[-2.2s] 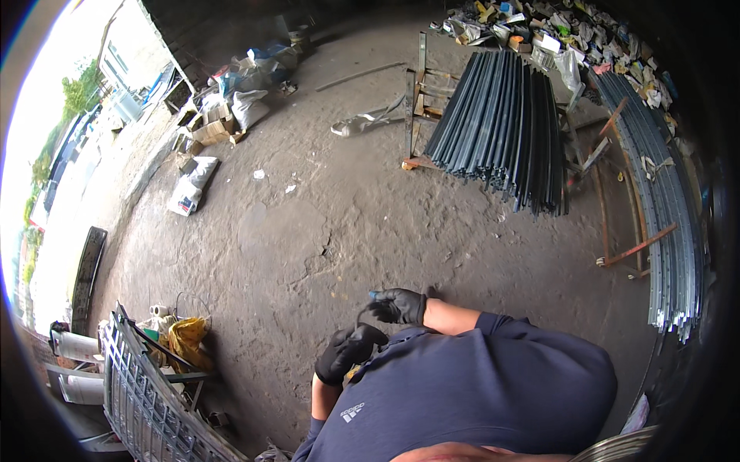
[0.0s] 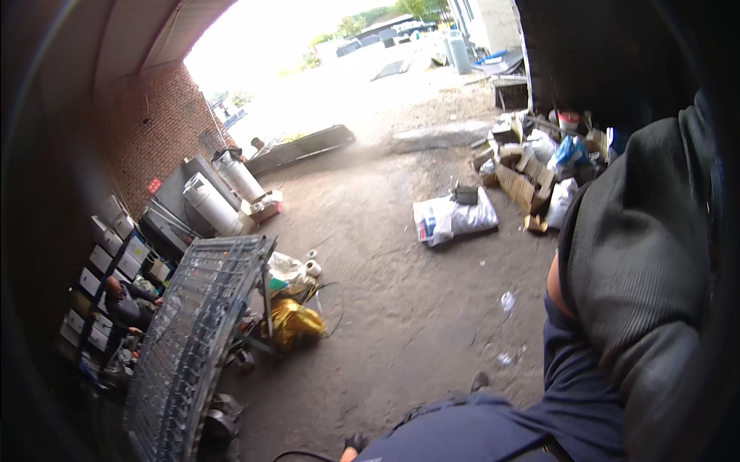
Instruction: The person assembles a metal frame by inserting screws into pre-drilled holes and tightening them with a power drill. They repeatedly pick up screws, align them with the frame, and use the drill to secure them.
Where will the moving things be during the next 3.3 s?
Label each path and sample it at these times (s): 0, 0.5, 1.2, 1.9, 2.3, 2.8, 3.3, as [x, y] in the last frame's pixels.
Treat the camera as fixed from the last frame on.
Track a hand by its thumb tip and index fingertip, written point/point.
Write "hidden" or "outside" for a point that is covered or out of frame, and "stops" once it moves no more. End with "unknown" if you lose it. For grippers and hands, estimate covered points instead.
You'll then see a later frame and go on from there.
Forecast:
black work glove: hidden hidden [406, 209] [407, 160] [389, 185] [374, 181] [359, 177]
left hand: [371, 424]/[366, 422] [396, 352]/[400, 358] [397, 199]/[407, 194] [367, 243]/[370, 243] [348, 241]/[349, 245] [336, 228]/[340, 232] [295, 210]/[293, 214]

